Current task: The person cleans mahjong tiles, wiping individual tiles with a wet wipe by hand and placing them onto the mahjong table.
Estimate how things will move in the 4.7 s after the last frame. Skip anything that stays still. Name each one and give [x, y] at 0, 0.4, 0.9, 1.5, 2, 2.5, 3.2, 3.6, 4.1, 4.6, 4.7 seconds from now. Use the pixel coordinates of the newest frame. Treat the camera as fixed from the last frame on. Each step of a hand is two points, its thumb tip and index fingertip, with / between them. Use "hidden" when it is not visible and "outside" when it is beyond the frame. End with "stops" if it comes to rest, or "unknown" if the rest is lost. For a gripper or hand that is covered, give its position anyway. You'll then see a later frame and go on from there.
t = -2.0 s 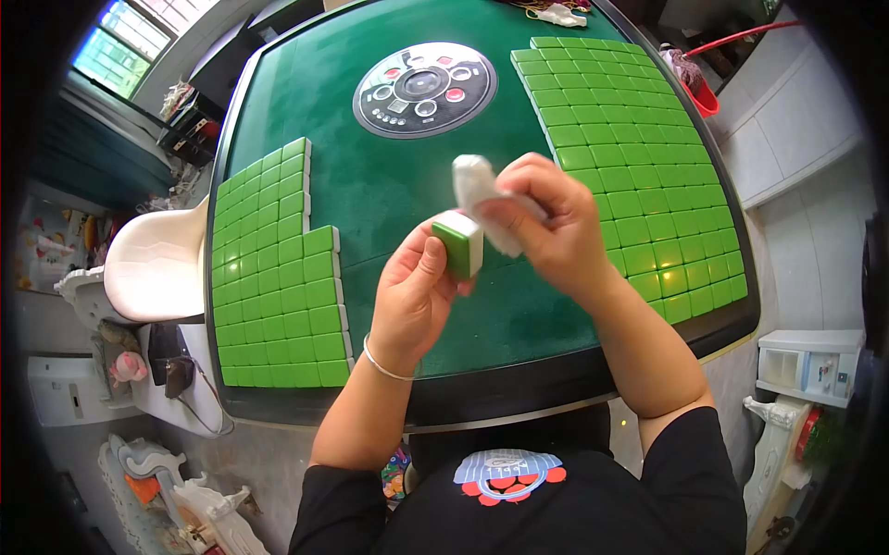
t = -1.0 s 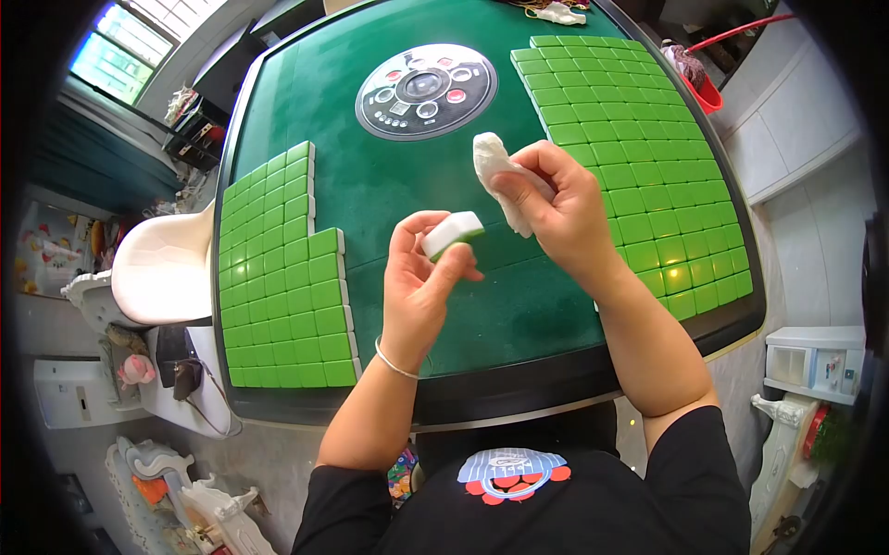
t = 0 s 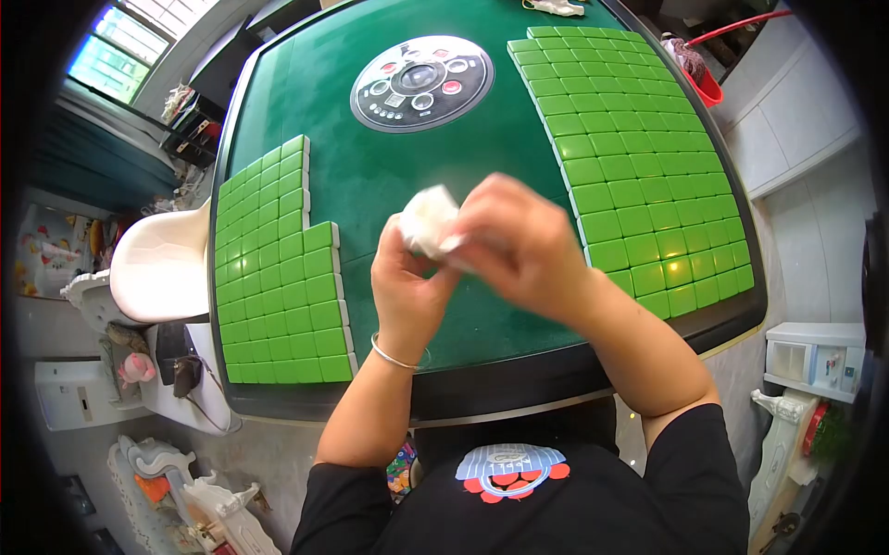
white wet wipe: [431, 222] [440, 219] [473, 183] [451, 212] [483, 173] [428, 207] [464, 185] [490, 146] [435, 239] [424, 370] [446, 282]
green and white mahjong tile: [441, 235] [444, 235] [448, 236] [440, 245] [428, 215] [449, 263] [436, 245] [381, 230] [340, 220] [314, 214] [314, 214]
green and white mahjong tile: [620, 280] [620, 280] [620, 280] [620, 280] [620, 280] [620, 280] [620, 280] [620, 280] [620, 280] [582, 292] [572, 287]
left hand: [468, 254]/[436, 218] [454, 248]/[434, 225] [466, 248]/[441, 219] [459, 254]/[440, 223] [400, 211]/[423, 180] [405, 224]/[466, 245] [418, 246]/[431, 205] [333, 201]/[320, 190] [373, 191]/[367, 170] [571, 310]/[589, 282] [544, 312]/[553, 271]
right hand: [453, 248]/[459, 230] [450, 230]/[465, 213] [476, 188]/[491, 181] [453, 227]/[467, 215] [480, 183]/[496, 181] [449, 229]/[456, 216] [475, 198]/[490, 189] [499, 172]/[511, 159] [473, 262]/[482, 253] [474, 377]/[485, 365] [489, 303]/[500, 293]

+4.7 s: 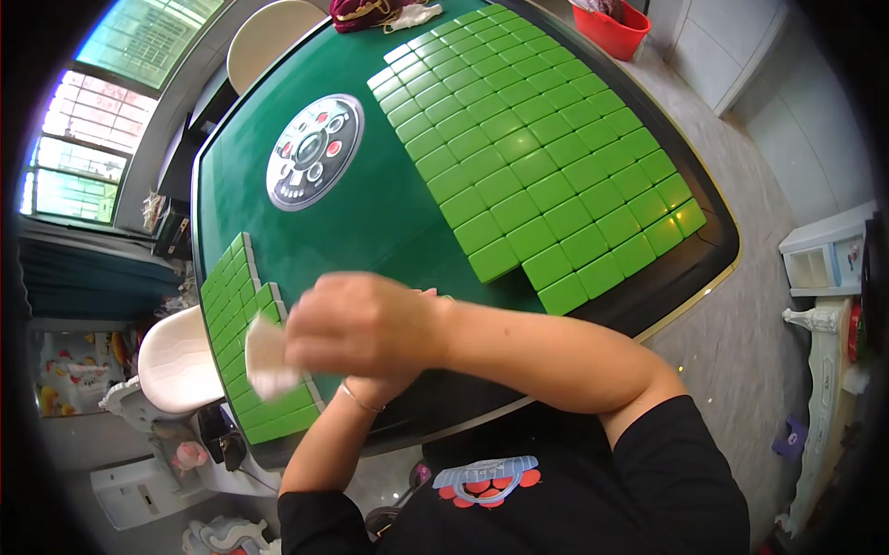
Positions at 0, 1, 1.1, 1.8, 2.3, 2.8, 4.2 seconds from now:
white wet wipe: [269, 357] [289, 299] [298, 259] [292, 292] [291, 289] [298, 315] [293, 336]
green and white mahjong tile: [466, 302] [340, 301] [327, 301] hidden hidden hidden hidden
left hand: [449, 332]/[441, 293] [343, 310]/[311, 288] [346, 310]/[312, 283] [295, 305]/[314, 273] [330, 316]/[296, 284] [279, 303]/[311, 290] [297, 303]/[316, 283]
right hand: [317, 359]/[313, 353] [311, 305]/[303, 300] [311, 271]/[315, 261] [312, 307]/[305, 297] [300, 297]/[308, 286] [320, 318]/[312, 311] [319, 336]/[299, 337]

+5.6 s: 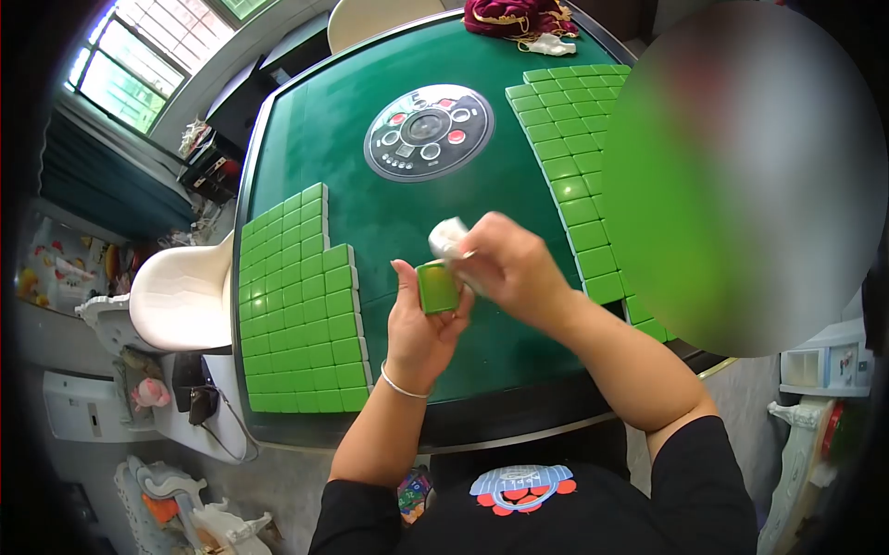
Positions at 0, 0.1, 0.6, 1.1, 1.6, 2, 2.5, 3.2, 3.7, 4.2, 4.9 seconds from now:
white wet wipe: [450, 241] [464, 243] [434, 270] [457, 236] [483, 226] [455, 241] [494, 201] [501, 191] [436, 361] [513, 204] [456, 252]
green and white mahjong tile: [438, 287] [453, 285] [460, 285] [466, 285] [434, 263] [428, 263] [376, 245] [334, 235] stops
green and white mahjong tile: [604, 289] [604, 289] [604, 289] [604, 289] [604, 289] [604, 289] [604, 289] [604, 289] [604, 289] [518, 291] hidden
left hand: [391, 264]/[448, 263] [406, 265]/[462, 255] [467, 300]/[463, 272] [480, 303]/[464, 263] [399, 260]/[431, 234] [413, 263]/[433, 243] [346, 240]/[367, 221] [345, 233]/[341, 224] [604, 317]/[627, 280] [517, 313]/[510, 273] [472, 278]/[446, 255]
right hand: [461, 263]/[468, 251] [466, 262]/[475, 250] [449, 290]/[457, 277] [466, 258]/[481, 247] [480, 243]/[489, 236] [474, 265]/[478, 254] [493, 217]/[504, 206] [500, 210]/[515, 199] [475, 358]/[477, 351] [510, 211]/[518, 200] [469, 259]/[466, 263]

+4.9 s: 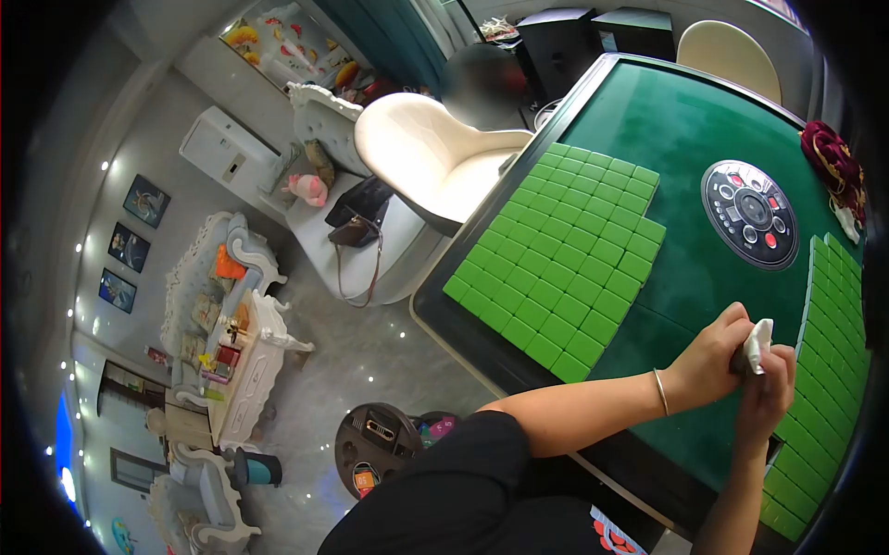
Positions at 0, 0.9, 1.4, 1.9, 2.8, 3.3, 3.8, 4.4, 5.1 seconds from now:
white wet wipe: [757, 344] [781, 337] [782, 339] [796, 342] [742, 356] [736, 357] [780, 341] [753, 348] [775, 332]
green and white mahjong tile: hidden [753, 344] [742, 325] [752, 349] [751, 338] [752, 338] [751, 361] [747, 352] [742, 342]
left hand: [745, 369]/[753, 341] [750, 368]/[762, 325] [732, 299]/[753, 321] [758, 348]/[762, 340] [737, 324]/[756, 332] [743, 316]/[763, 335] [756, 362]/[761, 346] [742, 327]/[753, 326] [731, 304]/[758, 324]
right hand: [759, 356]/[758, 358] [777, 349]/[780, 352] [778, 351]/[782, 350] [787, 352]/[793, 351] [744, 370]/[755, 369] [736, 370]/[749, 368] [778, 348]/[786, 347] [755, 362]/[766, 358] [768, 355]/[778, 354]

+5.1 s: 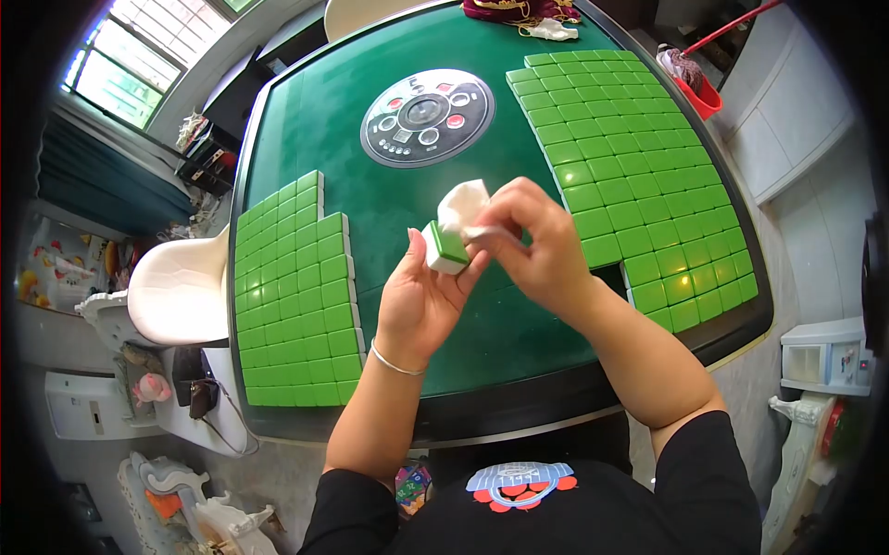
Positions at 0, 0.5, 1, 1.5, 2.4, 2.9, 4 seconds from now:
white wet wipe: [464, 210] [473, 203] [466, 215] [461, 218] [458, 289] [512, 178] [435, 238]
green and white mahjong tile: [444, 248] [403, 240] [329, 183] [329, 190] [329, 201] stops
green and white mahjong tile: [601, 250] [601, 250] [601, 250] [601, 250] [580, 288] [457, 252] [414, 284]
left hand: [404, 229]/[454, 215] [366, 228]/[408, 207] [344, 183]/[346, 168] [336, 195]/[339, 190] [554, 304]/[575, 268] [444, 258]/[446, 221] [406, 241]/[411, 251]
right hand: [478, 235]/[488, 223] [487, 220]/[487, 210] [480, 234]/[482, 223] [477, 240]/[480, 227] [487, 296]/[493, 288] [512, 174]/[499, 180] [459, 242]/[455, 227]

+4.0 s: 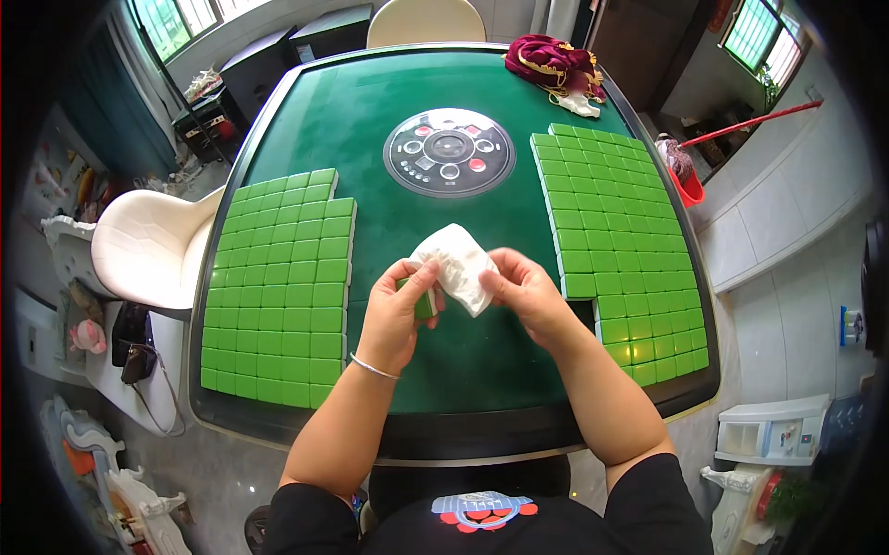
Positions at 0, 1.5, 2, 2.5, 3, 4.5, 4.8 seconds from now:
white wet wipe: [456, 266] [477, 306] [475, 305] [496, 268] [452, 304] [474, 269] [485, 257]
green and white mahjong tile: [425, 304] [430, 304] [419, 294] [426, 283] [435, 329] [458, 293] [477, 306]
left hand: [431, 262]/[430, 273] [455, 302]/[465, 277] [447, 289]/[446, 277] [410, 255]/[431, 250] [412, 268]/[452, 279] [476, 319]/[464, 262] [488, 340]/[480, 272]
right hand: [480, 276]/[471, 262] [473, 311]/[475, 264] [477, 300]/[490, 285] [490, 267]/[490, 258] [457, 320]/[436, 294] [482, 302]/[466, 274] [490, 282]/[480, 262]

